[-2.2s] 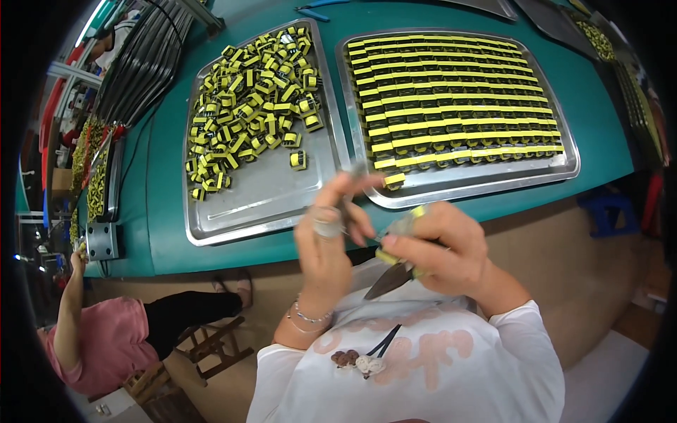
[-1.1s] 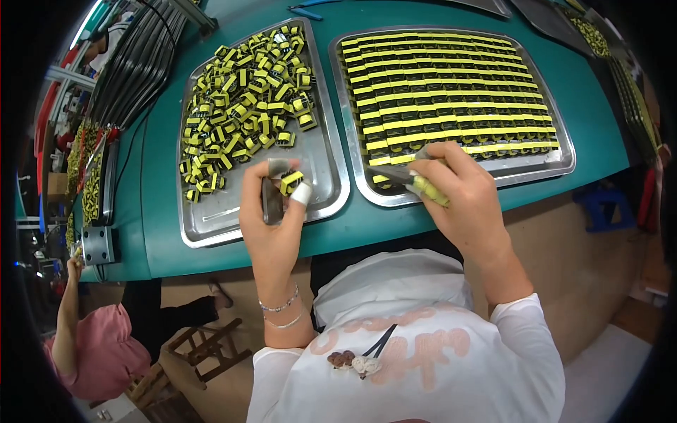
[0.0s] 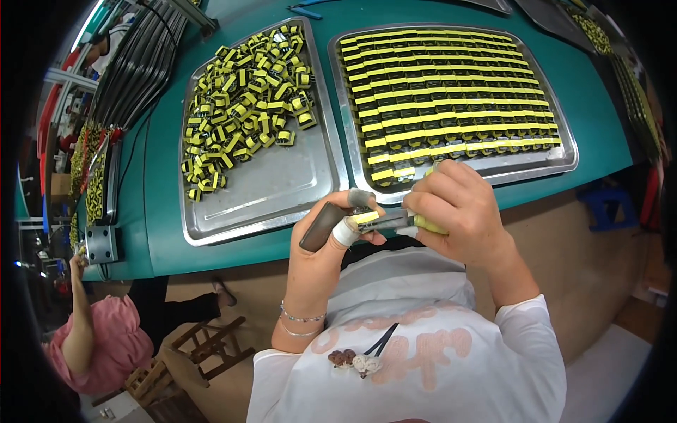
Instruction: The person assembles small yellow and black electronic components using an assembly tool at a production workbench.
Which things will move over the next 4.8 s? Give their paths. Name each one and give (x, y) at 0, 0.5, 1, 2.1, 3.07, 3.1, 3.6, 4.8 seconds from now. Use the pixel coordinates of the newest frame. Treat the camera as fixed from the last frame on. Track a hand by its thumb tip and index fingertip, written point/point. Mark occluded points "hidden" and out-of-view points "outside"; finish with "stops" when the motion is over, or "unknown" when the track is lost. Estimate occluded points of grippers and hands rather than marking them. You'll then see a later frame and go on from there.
pliers with yellow-green handles: (410, 219) (411, 217) (416, 209) (377, 246) (394, 249) (393, 254) (407, 288) (434, 179)
small dark metal plate: (322, 227) (316, 235) (326, 226) (339, 229) (354, 225) (358, 228) hidden (391, 238)
yellow and black component: (364, 221) (358, 216) (371, 222) (358, 230) (368, 233) (371, 233) (419, 226) hidden
left hand: (359, 221)/(366, 197) (360, 227)/(344, 197) (352, 217)/(355, 192) (261, 261)/(323, 146) (298, 220)/(359, 151) (307, 225)/(362, 155) (383, 243)/(409, 198) (395, 213)/(400, 189)
right hand: (421, 224)/(417, 205) (423, 224)/(416, 205) (405, 231)/(395, 197) (378, 251)/(362, 221) (393, 244)/(370, 228) (391, 245)/(371, 233) (402, 266)/(394, 258) (444, 183)/(435, 163)

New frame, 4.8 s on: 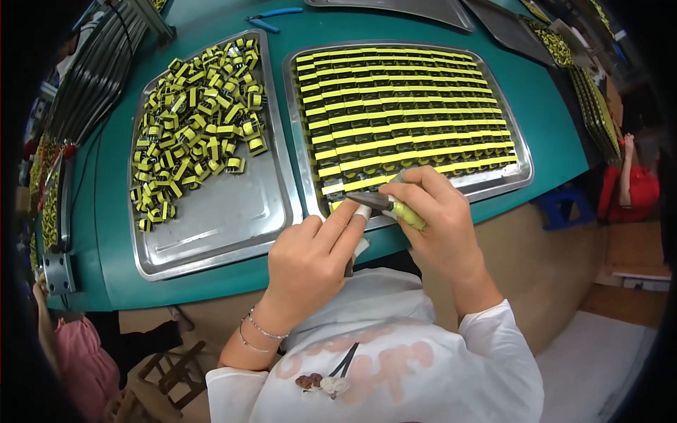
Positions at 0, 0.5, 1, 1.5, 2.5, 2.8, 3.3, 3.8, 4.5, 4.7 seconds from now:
pliers with yellow-green handles: (389, 205) (381, 202) (383, 203) (393, 206) (406, 218) (402, 219) (416, 217) (455, 197) (414, 213) (401, 221)
small dark metal plate: (348, 266) (351, 267) (353, 264) (324, 274) (233, 233) (211, 221) (215, 236) (220, 251) (191, 254) (201, 254)
yellow and black component: hidden hidden hidden hidden hidden hidden hidden (231, 226) (203, 234) (206, 232)
left hand: (351, 240)/(355, 217) (350, 240)/(357, 216) (354, 236)/(359, 216) (324, 240)/(344, 216) (212, 162)/(230, 131) (200, 211)/(216, 178) (245, 182)/(253, 156) (236, 232)/(217, 209) (209, 235)/(195, 209) (212, 233)/(195, 214)
right hand: (399, 208)/(391, 190) (395, 203)/(389, 189) (393, 204)/(389, 192) (402, 210)/(394, 192) (406, 217)/(392, 197) (402, 219)/(391, 200) (405, 214)/(401, 200) (426, 196)/(426, 193) (396, 213)/(400, 203) (395, 223)/(396, 208)

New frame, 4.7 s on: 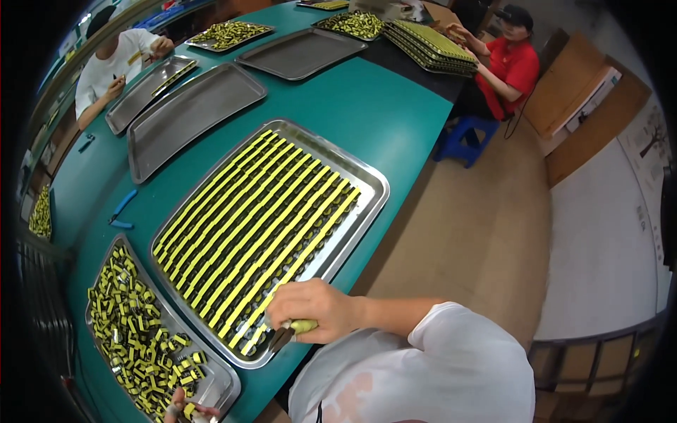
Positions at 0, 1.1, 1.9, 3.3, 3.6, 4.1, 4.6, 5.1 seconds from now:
pliers with yellow-green handles: (291, 330) (238, 368) (268, 341) (268, 344) (264, 342) (253, 344) (255, 383) (260, 373)
small dark metal plate: (202, 421) (229, 405) (225, 388) (223, 396) (223, 395) (222, 395) (246, 415) (222, 419)
yellow and black component: (190, 410) (213, 385) (236, 366) (228, 369) (227, 368) (222, 372) (251, 394) (252, 384)
left hand: (193, 410)/(178, 403) (206, 396)/(204, 364) (226, 374)/(235, 351) (240, 372)/(217, 359) (240, 371)/(217, 358) (229, 375)/(204, 364) (240, 408)/(210, 372) (199, 422)/(194, 389)
right hand: (289, 334)/(280, 326) (255, 367)/(229, 354) (281, 344)/(259, 332) (276, 346)/(261, 334) (273, 345)/(257, 333) (265, 353)/(247, 336) (278, 389)/(242, 385) (268, 395)/(244, 376)

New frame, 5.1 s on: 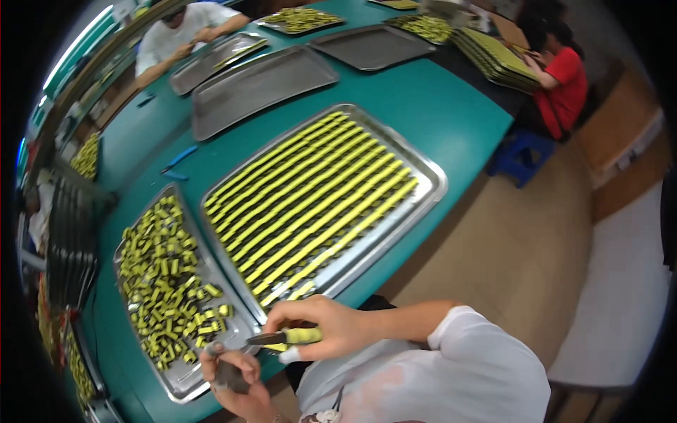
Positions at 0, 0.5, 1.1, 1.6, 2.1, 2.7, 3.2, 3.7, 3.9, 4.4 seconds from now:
pliers with yellow-green handles: (286, 337) (301, 319) (298, 328) (300, 337) (289, 338) (317, 351) (341, 271) (328, 285) (329, 285) (331, 295)
small dark metal plate: (232, 376) (230, 346) (242, 342) (249, 342) (249, 342) (246, 339) (243, 337) (241, 334) (226, 344) (241, 344)
yellow and black component: (275, 347) (280, 331) (275, 330) (279, 336) (272, 334) (296, 352) hidden hidden hidden (304, 291)
yellow and black component: (225, 311) (225, 311) (225, 311) (225, 311) (225, 311) (225, 311) (231, 314) (237, 317) (227, 322) (262, 324)
left hand: (207, 375)/(212, 342) (187, 353)/(203, 308) (195, 354)/(227, 283) (205, 358)/(238, 278) (214, 361)/(241, 279) (262, 337)/(262, 301) (236, 333)/(224, 312) (239, 331)/(222, 311) (232, 331)/(210, 314) (266, 330)/(248, 307)
right hand: (288, 361)/(269, 337) (297, 338)/(271, 319) (301, 334)/(262, 323) (309, 336)/(269, 330) (292, 343)/(266, 333) (306, 345)/(286, 342) (349, 270)/(330, 258) (336, 283)/(323, 274) (336, 283)/(326, 274) (328, 312)/(319, 291)

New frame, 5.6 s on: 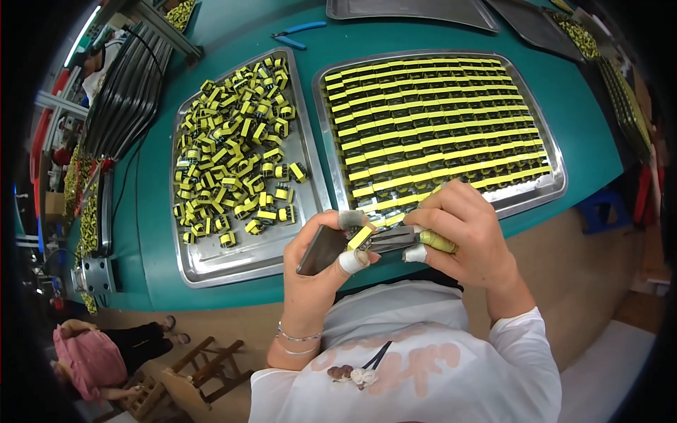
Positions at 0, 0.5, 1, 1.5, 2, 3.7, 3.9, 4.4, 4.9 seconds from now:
pliers with yellow-green handles: (415, 238) (414, 238) (412, 238) (407, 237) (417, 229) (384, 255) (382, 260) (381, 293) (373, 298)
small dark metal plate: (322, 251) (324, 258) (321, 257) (324, 258) (335, 258) hidden hidden (358, 247) (320, 250)
yellow and black component: (360, 238) (359, 237) (357, 235) (357, 235) (380, 249) (354, 246) (358, 249) hidden hidden
right hand: (420, 248)/(416, 225) (420, 247)/(418, 226) (413, 249)/(413, 225) (414, 248)/(415, 226) (390, 258)/(380, 223) (380, 263)/(363, 243) (379, 266)/(364, 243) (384, 272)/(367, 265) (379, 283)/(363, 277)

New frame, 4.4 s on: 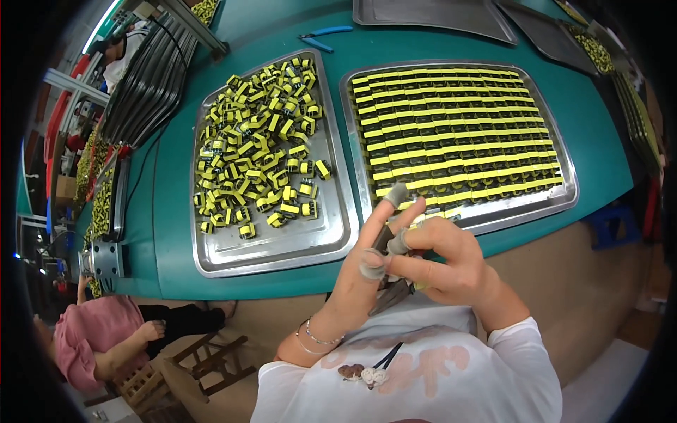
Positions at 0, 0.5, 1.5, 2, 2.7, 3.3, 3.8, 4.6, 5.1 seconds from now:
pliers with yellow-green handles: (400, 290) (391, 295) (474, 219) (478, 221) (472, 219) (496, 236) (426, 238) (430, 249) (427, 245)
small dark metal plate: (381, 243) (343, 245) (288, 247) (291, 246) (276, 253) (319, 248) (336, 244) (349, 250) (342, 253)
yellow and black component: (309, 209) (309, 209) (311, 215) (313, 220) (306, 226) (359, 237) (374, 236) (389, 249) (378, 244)
left hand: (361, 245)/(393, 194) (371, 249)/(402, 209) (292, 236)/(303, 213) (304, 236)/(306, 213) (305, 239)/(294, 217) (345, 246)/(355, 213) (367, 241)/(376, 212) (384, 256)/(386, 230) (386, 258)/(375, 229)
right hand: (403, 271)/(388, 262) (397, 281)/(384, 273) (473, 219)/(473, 203) (482, 226)/(478, 204) (479, 228)/(476, 205) (468, 243)/(477, 224) (425, 253)/(426, 226) (440, 250)/(435, 234) (433, 257)/(427, 231)

